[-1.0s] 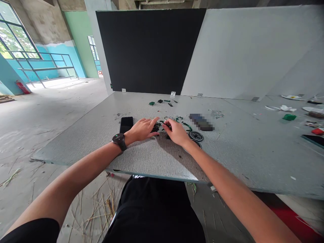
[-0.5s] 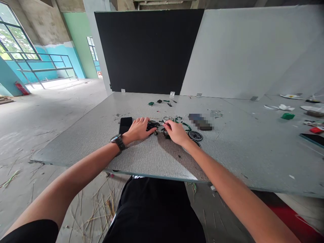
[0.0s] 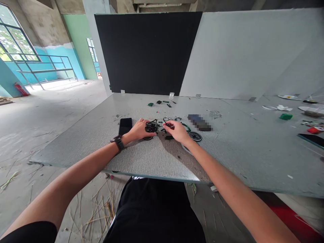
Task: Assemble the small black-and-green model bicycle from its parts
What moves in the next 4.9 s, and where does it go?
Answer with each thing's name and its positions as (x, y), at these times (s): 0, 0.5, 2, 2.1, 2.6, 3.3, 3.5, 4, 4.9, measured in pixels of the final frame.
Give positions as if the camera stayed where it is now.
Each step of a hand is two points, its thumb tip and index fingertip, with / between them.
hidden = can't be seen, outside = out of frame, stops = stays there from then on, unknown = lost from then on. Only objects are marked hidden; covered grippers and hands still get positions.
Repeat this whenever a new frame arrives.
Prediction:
black spoked model wheel: (195, 136) (195, 136) (195, 136) (195, 136) (194, 136) (173, 123) (164, 124) (168, 120) (162, 125)
thin black model bicycle part: (166, 123) (164, 121) (157, 124) (154, 123) (154, 123) (153, 122) (152, 122) (154, 121) (154, 124)
left hand: (156, 135)/(150, 123) (156, 134)/(152, 122) (158, 126)/(158, 124) (157, 125)/(157, 124) (157, 125)/(156, 125) (157, 123)/(156, 124) (157, 122)/(156, 123) (154, 119)/(154, 121) (159, 125)/(159, 126)
right hand: (163, 126)/(163, 126) (164, 122)/(163, 123) (165, 123)/(165, 125) (175, 124)/(176, 123) (192, 136)/(196, 133) (173, 124)/(175, 122) (165, 126)/(167, 123) (168, 121)/(171, 118) (163, 126)/(165, 121)

